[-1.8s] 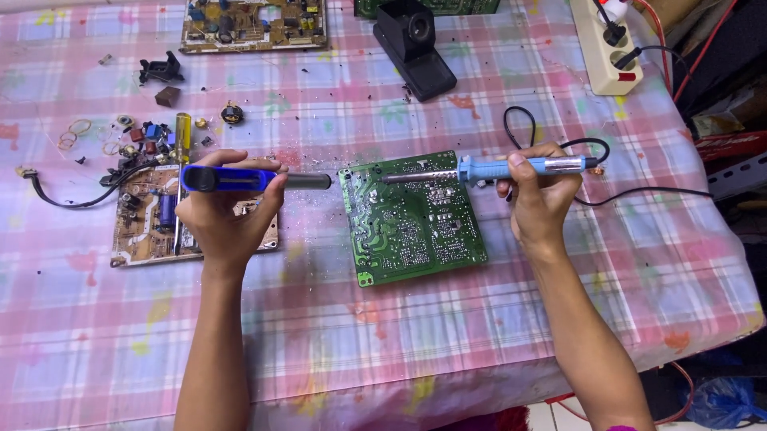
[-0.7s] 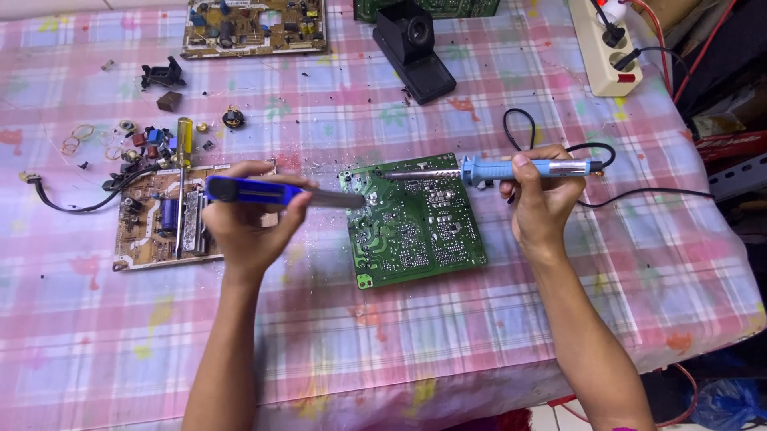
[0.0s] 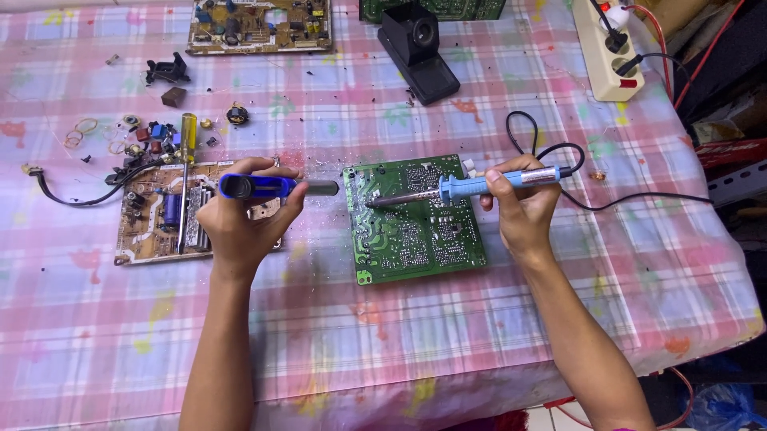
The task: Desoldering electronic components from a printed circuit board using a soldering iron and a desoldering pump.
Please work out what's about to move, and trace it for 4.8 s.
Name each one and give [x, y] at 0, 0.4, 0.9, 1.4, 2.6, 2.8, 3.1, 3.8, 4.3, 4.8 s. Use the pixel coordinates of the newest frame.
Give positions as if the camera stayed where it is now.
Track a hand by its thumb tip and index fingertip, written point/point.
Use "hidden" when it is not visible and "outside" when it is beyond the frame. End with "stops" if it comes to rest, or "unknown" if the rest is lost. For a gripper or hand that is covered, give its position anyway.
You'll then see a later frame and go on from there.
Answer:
light blue soldering iron: [467, 187] [468, 188] [419, 147] [375, 141] [363, 141] [359, 141] [361, 136] [358, 140] [360, 139] [372, 140]
blue desoldering pump with gray nozzle: [278, 187] [278, 186] [253, 178] [194, 167] [209, 202] [203, 201] [210, 200] [228, 190] [231, 160] [230, 146]
left hand: [303, 180]/[269, 166] [301, 181]/[269, 167] [278, 170]/[241, 156] [214, 154]/[193, 146] [141, 193]/[218, 216] [177, 188]/[199, 183] [172, 184]/[199, 180] [220, 179]/[199, 189] [263, 166]/[234, 137] [254, 151]/[215, 127]
right hand: [488, 169]/[491, 175] [488, 169]/[491, 175] [403, 137]/[420, 135] [357, 150]/[370, 149] [358, 165]/[391, 155] [355, 162]/[390, 148] [354, 157]/[356, 138] [347, 164]/[355, 145] [341, 154]/[371, 146] [354, 145]/[364, 150]

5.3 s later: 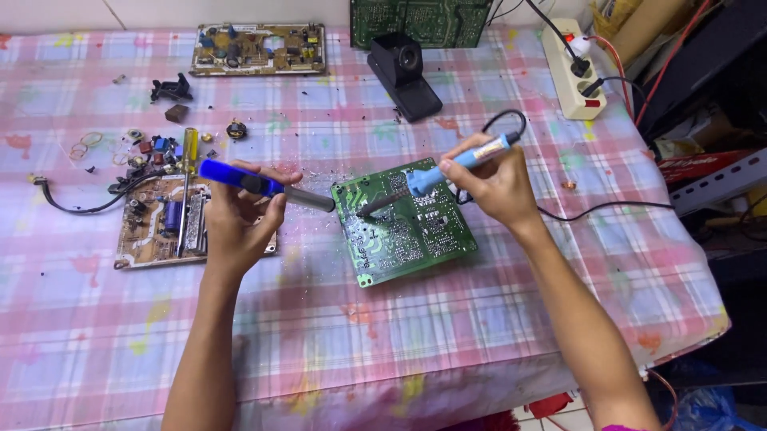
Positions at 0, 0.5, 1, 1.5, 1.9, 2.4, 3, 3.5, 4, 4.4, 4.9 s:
light blue soldering iron: [440, 174] [449, 184] [482, 168] [488, 166] [472, 174] [459, 182] [462, 182] [474, 176] stops
blue desoldering pump with gray nozzle: [268, 186] [289, 193] [305, 196] [321, 180] [276, 177] [287, 181] [284, 183] [306, 193] [304, 194] [315, 188] [308, 190]
left hand: [282, 196]/[257, 171] [300, 203]/[279, 180] [326, 208]/[306, 176] [344, 190]/[329, 178] [298, 175]/[280, 162] [310, 182]/[290, 168] [305, 183]/[286, 170] [326, 196]/[310, 179] [325, 197]/[309, 181] [339, 190]/[324, 175] [331, 191]/[316, 179]
right hand: [437, 166]/[440, 161] [457, 171]/[459, 170] [503, 152]/[504, 157] [508, 151]/[510, 155] [490, 159]/[493, 164] [474, 166]/[478, 170] [479, 165]/[481, 170] [494, 157]/[495, 163] stops

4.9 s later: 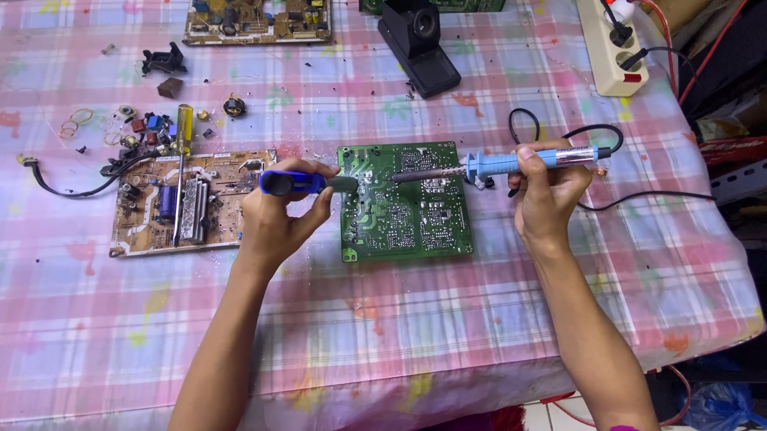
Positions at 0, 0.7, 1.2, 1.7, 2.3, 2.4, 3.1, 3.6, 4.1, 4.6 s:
light blue soldering iron: [496, 164] [470, 173] [461, 183] [461, 183] [460, 183] [457, 183] [429, 238] [419, 254] [418, 261] [425, 251]
blue desoldering pump with gray nozzle: [308, 183] [291, 186] [295, 189] [294, 189] [293, 188] [293, 188] [287, 182] [227, 154] [207, 183] [212, 181]
left hand: [333, 184]/[316, 172] [316, 185]/[294, 170] [319, 190]/[299, 177] [319, 193]/[299, 178] [318, 191]/[298, 176] [317, 189]/[298, 175] [308, 183]/[288, 168] [244, 151]/[228, 126] [118, 178]/[204, 201] [185, 163]/[181, 143]
right hand: [521, 146]/[523, 152] [489, 159]/[490, 163] [478, 176]/[479, 176] [479, 177]/[479, 177] [478, 176]/[478, 178] [476, 174]/[478, 177] [432, 256]/[436, 253] [421, 274]/[419, 269] [421, 287]/[415, 281] [428, 274]/[425, 266]

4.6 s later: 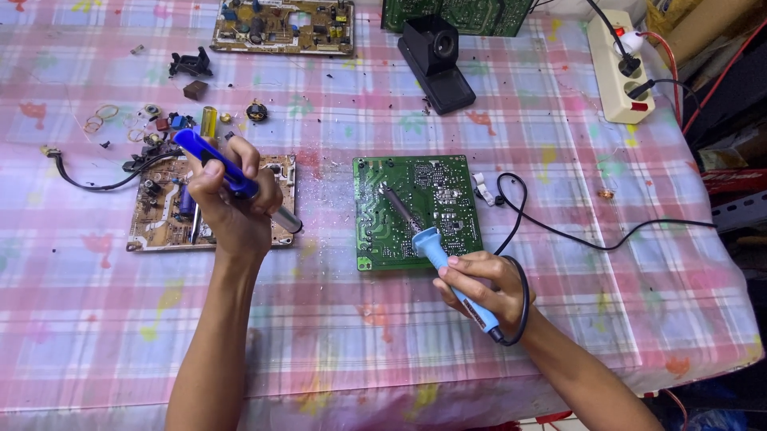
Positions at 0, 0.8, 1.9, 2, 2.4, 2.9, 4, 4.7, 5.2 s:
light blue soldering iron: [441, 261] [446, 255] [451, 249] [452, 249] [454, 246] [460, 241] [470, 231] stops
blue desoldering pump with gray nozzle: [240, 182] [240, 180] [314, 170] [304, 173] [316, 174] stops
left hand: [217, 163]/[213, 144] [171, 174]/[230, 156] [343, 175]/[325, 149] [341, 176]/[315, 146] [337, 184]/[312, 163] [340, 183]/[318, 166] [336, 182]/[313, 162] stops
right hand: [443, 283]/[441, 275] [449, 273]/[449, 266] [455, 266]/[457, 259] [455, 265]/[456, 258] [458, 259]/[462, 255] [464, 252]/[467, 247] [480, 231]/[482, 233] [480, 230]/[482, 231] [473, 237]/[476, 235]

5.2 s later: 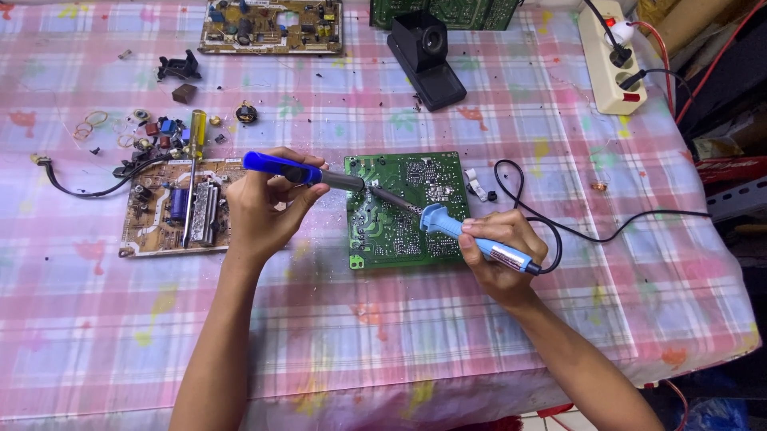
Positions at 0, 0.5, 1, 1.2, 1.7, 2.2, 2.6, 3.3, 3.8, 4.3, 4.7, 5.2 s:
light blue soldering iron: [454, 229] [452, 235] [449, 242] [449, 242] [439, 260] [440, 262] [447, 257] [459, 239] [495, 209] [504, 209] [484, 213] [464, 218]
blue desoldering pump with gray nozzle: [304, 174] [307, 176] [307, 178] [307, 177] [304, 176] [306, 177] [309, 180] [310, 183] [334, 183] [318, 146] [251, 157] [222, 197]
left hand: [318, 182]/[295, 162] [323, 185]/[298, 163] [322, 185]/[299, 164] [322, 185]/[299, 164] [319, 184]/[296, 162] [320, 186]/[299, 164] [326, 187]/[305, 167] [326, 189]/[303, 167] [353, 194]/[339, 169] [332, 157]/[311, 135] [270, 166]/[250, 131] [177, 233]/[246, 216]
right hand: [462, 233]/[466, 232] [460, 236]/[466, 239] [456, 243]/[462, 248] [456, 244]/[462, 249] [447, 272]/[450, 273] [444, 274]/[447, 275] [453, 267]/[458, 266] [469, 237]/[475, 243] [520, 204]/[517, 212] [526, 203]/[522, 211] [504, 210]/[502, 213] [483, 216]/[482, 215]

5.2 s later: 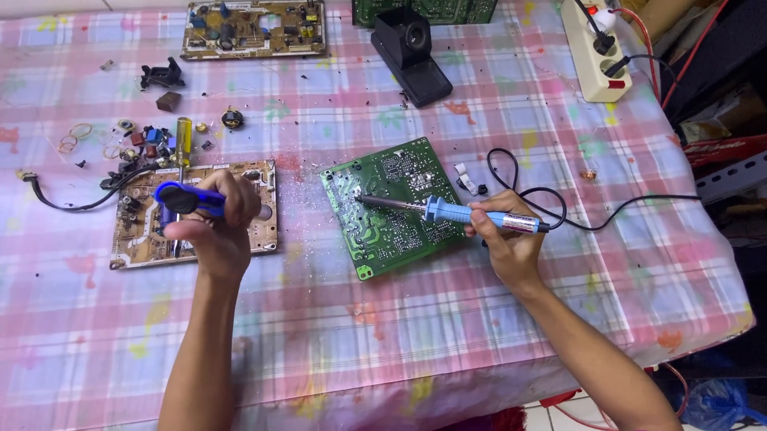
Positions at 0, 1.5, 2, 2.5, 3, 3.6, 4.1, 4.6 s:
light blue soldering iron: [455, 213] [451, 204] [401, 143] [386, 140] [378, 136] [357, 127] [377, 120] [431, 163]
blue desoldering pump with gray nozzle: [210, 204] [256, 173] [218, 165] [214, 161] [224, 161] [227, 161] [265, 183] [273, 185]
left hand: [165, 243]/[235, 221] [284, 175]/[256, 158] [248, 166]/[214, 147] [241, 162]/[204, 143] [251, 170]/[215, 145] [249, 168]/[215, 143] [289, 194]/[265, 170] [287, 193]/[265, 170]
right hand: [474, 210]/[474, 209] [467, 196]/[468, 199] [389, 134]/[396, 138] [376, 139]/[383, 135] [362, 142]/[372, 143] [340, 143]/[348, 132] [363, 116]/[377, 119] [424, 152]/[432, 151]

